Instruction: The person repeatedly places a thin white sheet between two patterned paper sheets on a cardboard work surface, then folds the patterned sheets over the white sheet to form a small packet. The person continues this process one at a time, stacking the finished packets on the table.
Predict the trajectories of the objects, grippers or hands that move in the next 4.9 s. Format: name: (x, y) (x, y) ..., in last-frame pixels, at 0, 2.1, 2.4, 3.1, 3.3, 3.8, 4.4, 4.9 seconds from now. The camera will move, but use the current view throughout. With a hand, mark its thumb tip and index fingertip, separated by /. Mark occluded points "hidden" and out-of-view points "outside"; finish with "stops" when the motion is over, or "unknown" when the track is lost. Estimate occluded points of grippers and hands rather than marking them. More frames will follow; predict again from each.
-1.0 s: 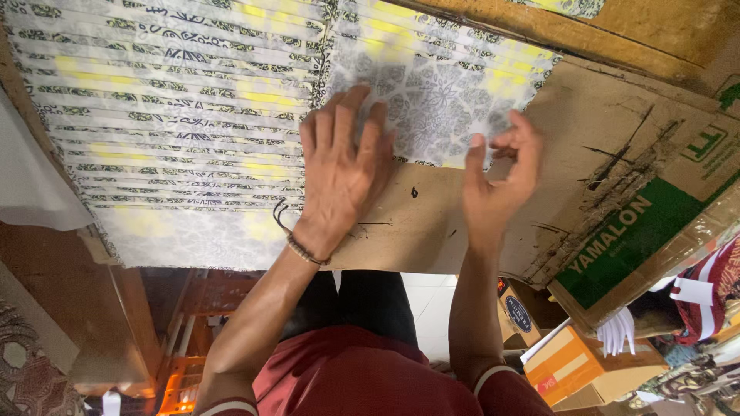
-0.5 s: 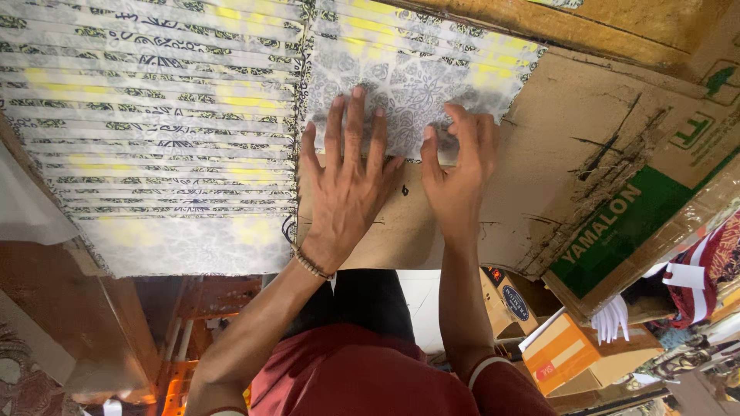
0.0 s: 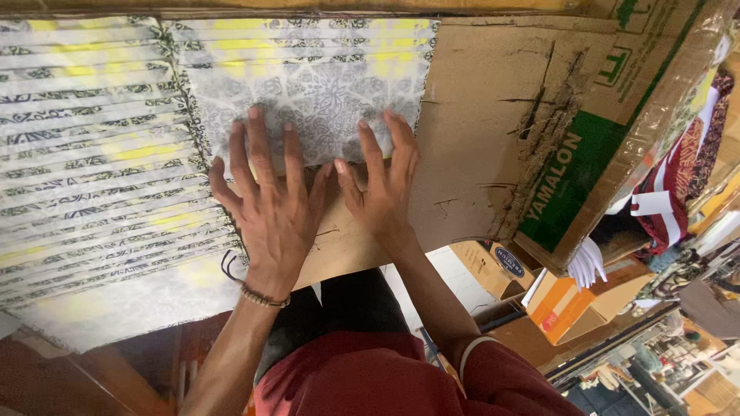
green and yellow patterned sheet: hidden hidden outside (334, 206) (329, 160) (326, 124) (327, 119) (328, 112)
left hand: (327, 166)/(287, 129) (288, 57)/(239, 41) unknown

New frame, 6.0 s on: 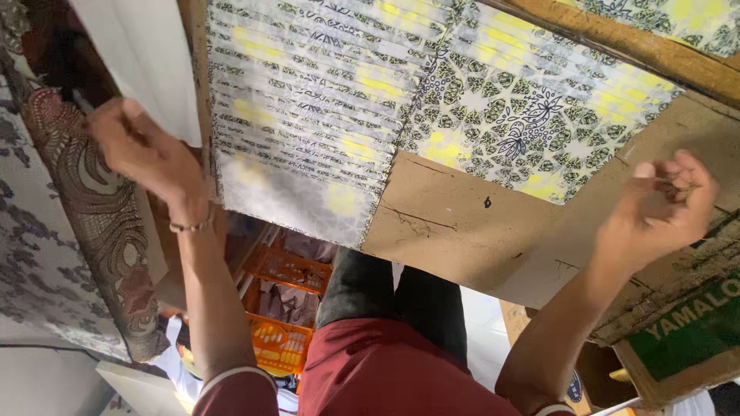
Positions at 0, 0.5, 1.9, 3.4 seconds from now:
thin white sheet: (141, 64) (372, 136) (501, 136) (509, 133)
left hand: (123, 103)/(137, 104) (380, 203)/(387, 204) (422, 103)/(415, 62) (431, 96)/(413, 68)
right hand: (646, 164)/(668, 156) (396, 277)/(403, 210) (573, 157)/(603, 153) (587, 162)/(641, 150)

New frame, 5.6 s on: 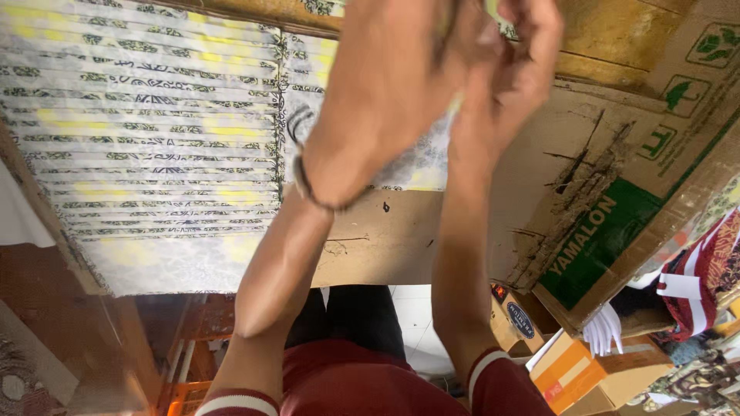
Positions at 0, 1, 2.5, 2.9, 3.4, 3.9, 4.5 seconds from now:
green and yellow patterned sheet: (497, 17) (383, 160) (382, 149) stops
thin white sheet: hidden hidden outside outside outside (43, 271) (336, 188)
left hand: (486, 53)/(484, 45) (301, 160)/(286, 157) (274, 149)/(248, 136) outside outside (89, 332)/(75, 343) (265, 182)/(194, 135)
right hand: (478, 39)/(504, 20) (448, 164)/(459, 150) (456, 181)/(491, 150) (491, 183)/(510, 157) (484, 175)/(500, 156) (318, 286)/(300, 213) (404, 233)/(406, 213)

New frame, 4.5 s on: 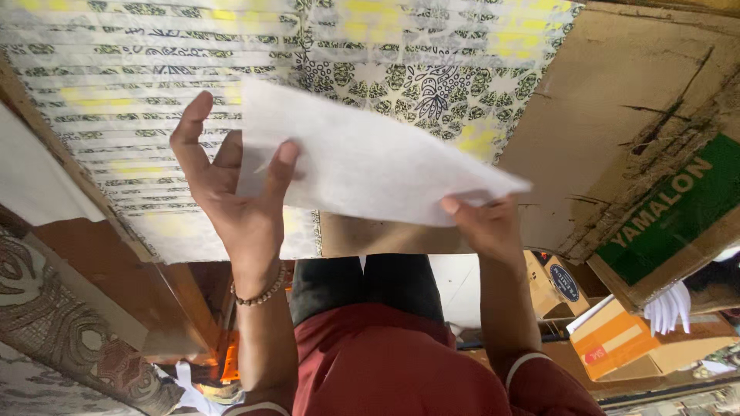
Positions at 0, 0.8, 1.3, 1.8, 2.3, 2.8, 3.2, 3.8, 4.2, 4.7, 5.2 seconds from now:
thin white sheet: (370, 159) (417, 119) (418, 119) (420, 116) (418, 116) (422, 115) (412, 119) stops
green and yellow patterned sheet: outside outside outside outside outside outside outside outside outside outside (610, 204)
left hand: (295, 153)/(218, 105) (324, 121)/(283, 90) (317, 117)/(285, 89) (325, 116)/(293, 90) (327, 115)/(298, 95) (330, 115)/(297, 100) (398, 177)/(381, 155) (413, 188)/(388, 153) (385, 154)/(353, 125) (412, 46)/outside (514, 300)/(633, 268)
right hand: (444, 201)/(446, 179) (497, 133)/(499, 142) (504, 128)/(505, 135) (509, 126)/(510, 134) (509, 127)/(510, 134) (512, 125)/(514, 134) (498, 143)/(512, 138) outside outside outside (587, 135)/(531, 76)

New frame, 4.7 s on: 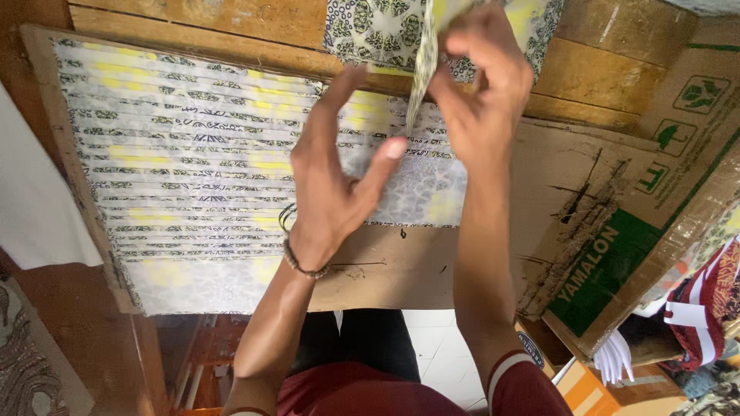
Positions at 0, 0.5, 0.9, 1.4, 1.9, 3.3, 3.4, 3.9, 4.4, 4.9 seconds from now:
green and yellow patterned sheet: (425, 64) (562, 256) (406, 250) (398, 200) (402, 197) (400, 191) stops
thin white sheet: hidden hidden hidden hidden hidden (19, 196) (13, 200) (5, 245) (254, 217) (394, 215)
left hand: (400, 135)/(352, 79) (482, 327)/(561, 292) (341, 241)/(342, 238) (319, 198)/(311, 189) (319, 191)/(310, 182) outside outside outside/(5, 320) (288, 268)/(230, 270) (319, 214)/(280, 174)
right hand: (429, 66)/(434, 47) (525, 204)/(482, 161) (452, 254)/(454, 245) (458, 198)/(466, 192) (452, 213)/(487, 182) (480, 202)/(490, 194) (476, 203)/(486, 194) (437, 227)/(442, 211) (350, 303)/(344, 267) (459, 229)/(465, 216)

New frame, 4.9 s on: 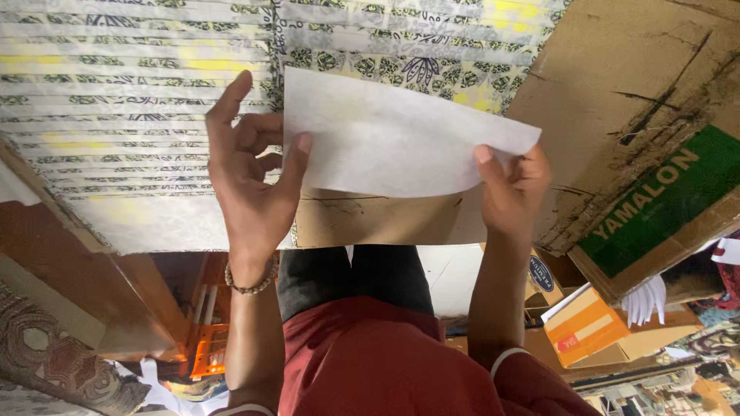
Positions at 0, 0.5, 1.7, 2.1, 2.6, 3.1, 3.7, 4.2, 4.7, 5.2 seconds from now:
thin white sheet: (399, 136) (401, 112) (402, 111) (403, 109) (399, 110) stops
left hand: (302, 136)/(241, 80) (298, 124)/(302, 103) (305, 115)/(292, 101) (306, 112)/(293, 102) (303, 114)/(286, 109) (300, 119)/(286, 114) (404, 151)/(384, 108) (400, 135)/(380, 97) (404, 137)/(387, 97) (386, 125)/(355, 84)
right hand: (481, 153)/(490, 137) (474, 114)/(499, 101) (493, 114)/(547, 92) (497, 115)/(547, 92) (492, 118)/(545, 92) (497, 119)/(548, 96) (428, 137)/(438, 114) (429, 135)/(447, 105) (442, 32)/outside outside

